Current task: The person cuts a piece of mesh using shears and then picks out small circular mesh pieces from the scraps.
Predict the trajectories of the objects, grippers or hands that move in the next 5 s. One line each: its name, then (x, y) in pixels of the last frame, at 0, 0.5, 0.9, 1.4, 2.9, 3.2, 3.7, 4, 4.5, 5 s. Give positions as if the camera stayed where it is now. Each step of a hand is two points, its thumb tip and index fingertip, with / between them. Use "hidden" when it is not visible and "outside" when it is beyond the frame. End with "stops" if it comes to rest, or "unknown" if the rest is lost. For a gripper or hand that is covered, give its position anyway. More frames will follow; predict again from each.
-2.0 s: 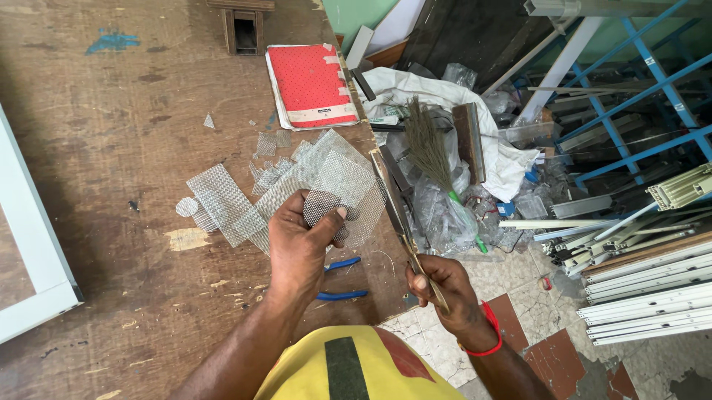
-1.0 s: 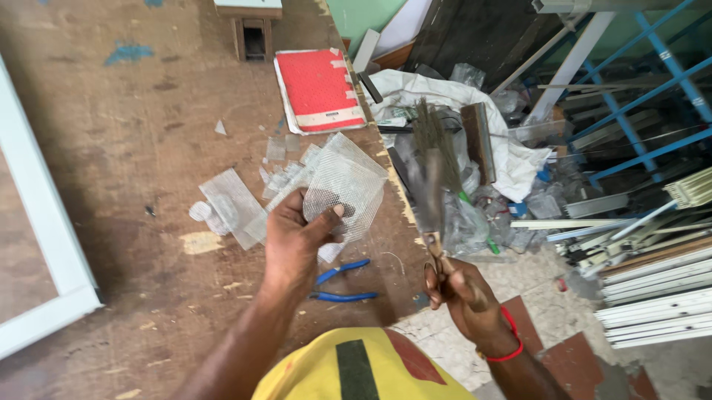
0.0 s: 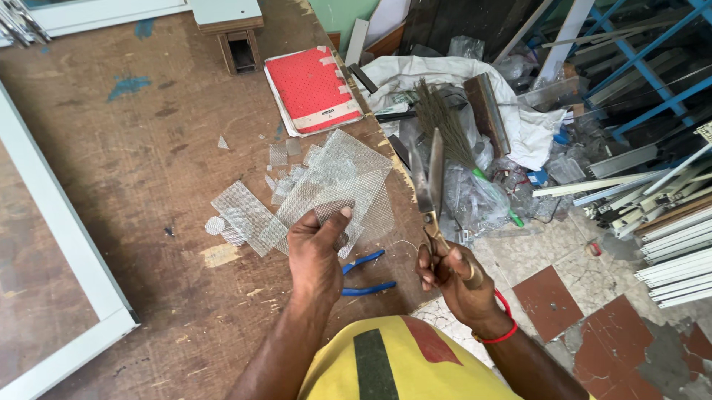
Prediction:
large brass-handled metal shears: (431, 219) (407, 230) (404, 229) (404, 229) (424, 233) (429, 233) (431, 224) (435, 223) (438, 226) (397, 226)
rounded wire mesh piece: (353, 211) (357, 211) (359, 213) (356, 213) (345, 214) (341, 216) (331, 208) (339, 190) (340, 196) (345, 204)
left hand: (347, 215)/(343, 216) (350, 208)/(353, 210) (355, 210)/(355, 215) (352, 211)/(353, 212) (348, 208)/(348, 211) (342, 210)/(339, 216) (323, 211)/(335, 207) (307, 213)/(327, 190) (331, 209)/(326, 196) (340, 213)/(335, 207)
right hand: (459, 250)/(425, 267) (429, 270)/(413, 278) (424, 271)/(411, 278) (424, 271)/(421, 283) (449, 270)/(457, 282) (451, 269)/(455, 281) (466, 257)/(425, 264) (471, 257)/(430, 270) (472, 260)/(436, 273) (406, 254)/(419, 245)

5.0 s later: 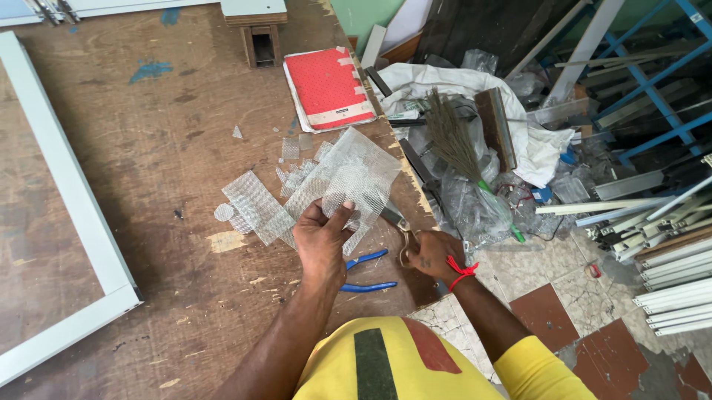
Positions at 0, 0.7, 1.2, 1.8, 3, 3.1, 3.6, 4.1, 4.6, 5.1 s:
large brass-handled metal shears: (400, 224) (361, 191) stops
rounded wire mesh piece: (353, 196) (375, 208) (362, 217) (337, 208) (351, 204) (350, 211) (354, 211) stops
left hand: (347, 204)/(343, 198) (362, 209)/(353, 215) (352, 214)/(340, 222) (331, 212)/(324, 206) (343, 210)/(336, 208) (339, 214)/(336, 206) (340, 212)/(337, 200) (340, 211)/(338, 205) (343, 211)/(339, 207) (342, 212)/(345, 207)
right hand: (407, 252)/(421, 244) (379, 208)/(385, 212) (363, 214)/(368, 212) (345, 209)/(348, 200) (355, 210)/(358, 204) (355, 215)/(357, 211) (357, 214)/(361, 215) (362, 212)/(367, 212) (365, 211)/(363, 207) (364, 214)/(363, 208)

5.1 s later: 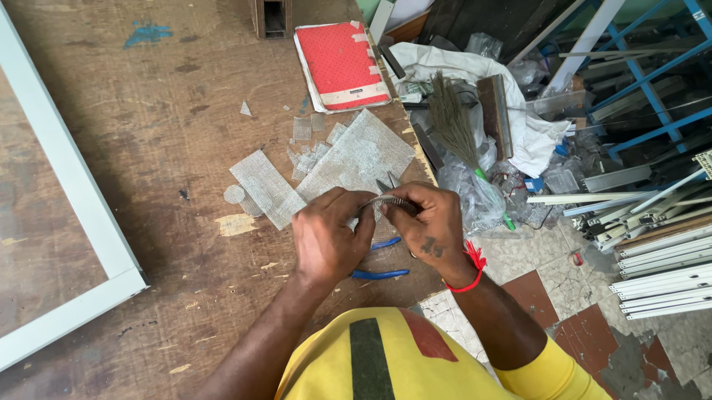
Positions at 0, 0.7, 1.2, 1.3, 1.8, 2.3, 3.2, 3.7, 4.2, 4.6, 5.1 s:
left hand: (365, 204)/(368, 199) (363, 203)/(361, 200) (364, 202)/(364, 196) (362, 205)/(364, 198) (362, 207)/(363, 202) (366, 203)/(359, 199) (363, 192)/(356, 189) (370, 194)/(361, 173) (369, 194)/(368, 188) (367, 190)/(357, 172) (366, 195)/(363, 184)
right hand: (386, 207)/(385, 200) (387, 201)/(387, 202) (384, 198)/(384, 196) (384, 202)/(384, 197) (381, 205)/(379, 201) (407, 210)/(402, 202) (399, 191)/(404, 180) (396, 189)/(397, 183) (389, 192)/(389, 184) (396, 185)/(398, 176) (390, 189)/(391, 179)

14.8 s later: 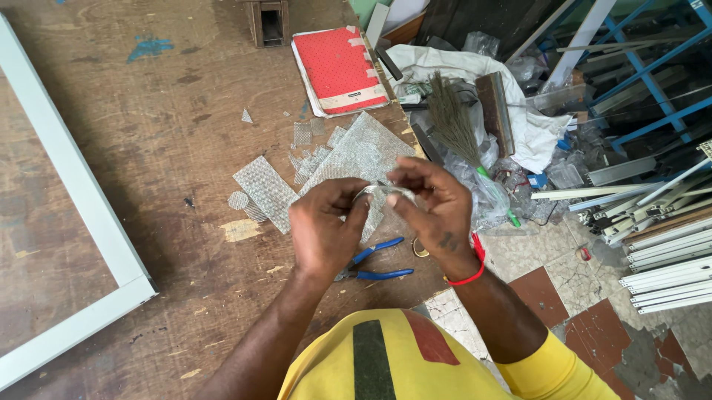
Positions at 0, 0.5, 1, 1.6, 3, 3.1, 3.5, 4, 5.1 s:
left hand: (363, 197)/(362, 184) (363, 191)/(341, 175) (366, 192)/(369, 178) (369, 188)/(369, 180) (366, 195)/(361, 181) (366, 197)/(365, 186) stops
right hand: (393, 201)/(402, 166) (401, 215)/(415, 184) (393, 195)/(405, 169) (391, 191)/(389, 175) (385, 189)/(384, 179) (384, 193)/(381, 179) (382, 197)/(380, 190) (380, 193)/(378, 184) (378, 200)/(375, 184)

